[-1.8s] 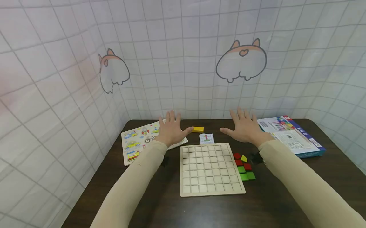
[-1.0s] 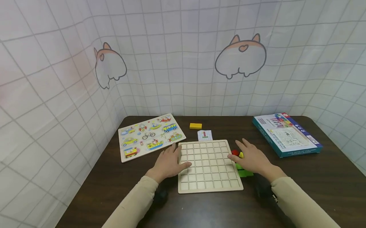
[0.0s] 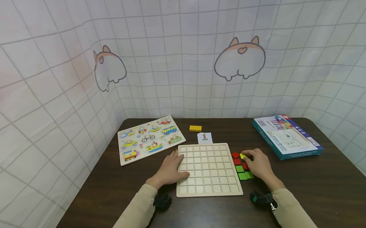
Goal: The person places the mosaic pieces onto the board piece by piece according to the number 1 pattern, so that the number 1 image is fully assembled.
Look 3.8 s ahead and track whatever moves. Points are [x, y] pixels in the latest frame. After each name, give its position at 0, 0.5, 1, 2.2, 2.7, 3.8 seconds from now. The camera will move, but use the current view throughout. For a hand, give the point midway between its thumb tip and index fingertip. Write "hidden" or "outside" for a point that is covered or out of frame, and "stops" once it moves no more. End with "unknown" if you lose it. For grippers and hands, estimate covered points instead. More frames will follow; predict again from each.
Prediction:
yellow quarter-circle mosaic piece: [243, 156] [244, 156] [243, 153] [215, 147] [202, 150] [199, 152]
right hand: [240, 153] [241, 155] [241, 152] [214, 146] [202, 149] [199, 151]

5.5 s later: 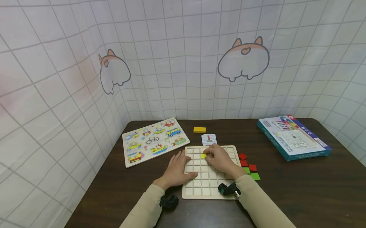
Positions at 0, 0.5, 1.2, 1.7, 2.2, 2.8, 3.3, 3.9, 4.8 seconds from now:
red square mosaic piece: [242, 156] [242, 156] [242, 156] [242, 156] [242, 157] [244, 153] [244, 152] [237, 145] [218, 152]
right hand: [203, 154] [208, 147] [231, 143] [241, 151] [240, 154] [241, 152] [242, 151] [235, 144] [215, 152]

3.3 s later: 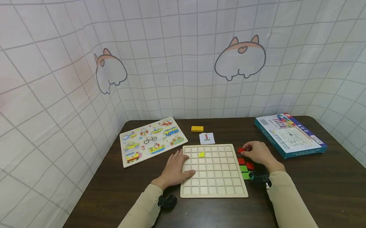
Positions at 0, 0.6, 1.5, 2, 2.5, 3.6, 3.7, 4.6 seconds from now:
red square mosaic piece: [241, 150] [235, 144] [215, 151] [211, 152] [209, 153] stops
right hand: [239, 149] [233, 143] [213, 151] [208, 151] [207, 152] [207, 152] [207, 152] [215, 150]

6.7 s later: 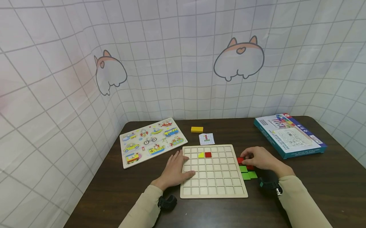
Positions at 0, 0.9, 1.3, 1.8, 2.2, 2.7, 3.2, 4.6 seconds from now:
red square mosaic piece: [241, 161] [241, 157] [238, 154] [229, 155] [224, 156] [219, 158] [216, 159] [209, 160]
right hand: [238, 158] [238, 155] [235, 153] [227, 153] [221, 156] [216, 157] [213, 158] [207, 158]

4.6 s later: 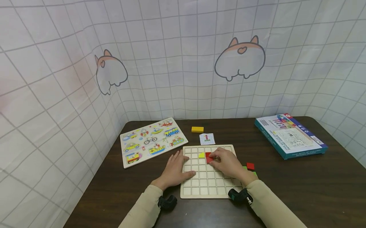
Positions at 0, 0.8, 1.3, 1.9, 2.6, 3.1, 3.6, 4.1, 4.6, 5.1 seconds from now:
red square mosaic piece: [250, 166] [250, 166] [250, 166] [250, 166] [250, 166] [250, 166] [250, 165] [249, 160] [248, 160] [245, 157]
right hand: [207, 158] [207, 159] [209, 158] [221, 154] [240, 154] [246, 161] [247, 164] [246, 159] [246, 159] [243, 156]

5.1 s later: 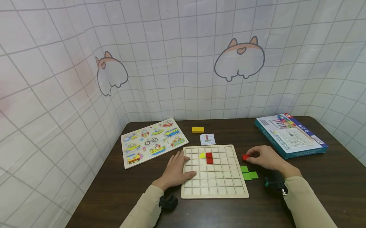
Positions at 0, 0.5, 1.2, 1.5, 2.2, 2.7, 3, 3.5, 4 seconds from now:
red square mosaic piece: [245, 157] [248, 170] [248, 169] [248, 168] [245, 164] [244, 162] [238, 158] [228, 160] [221, 164]
right hand: [244, 156] [244, 156] [244, 167] [245, 167] [242, 163] [240, 161] [235, 158] [225, 160] [217, 163]

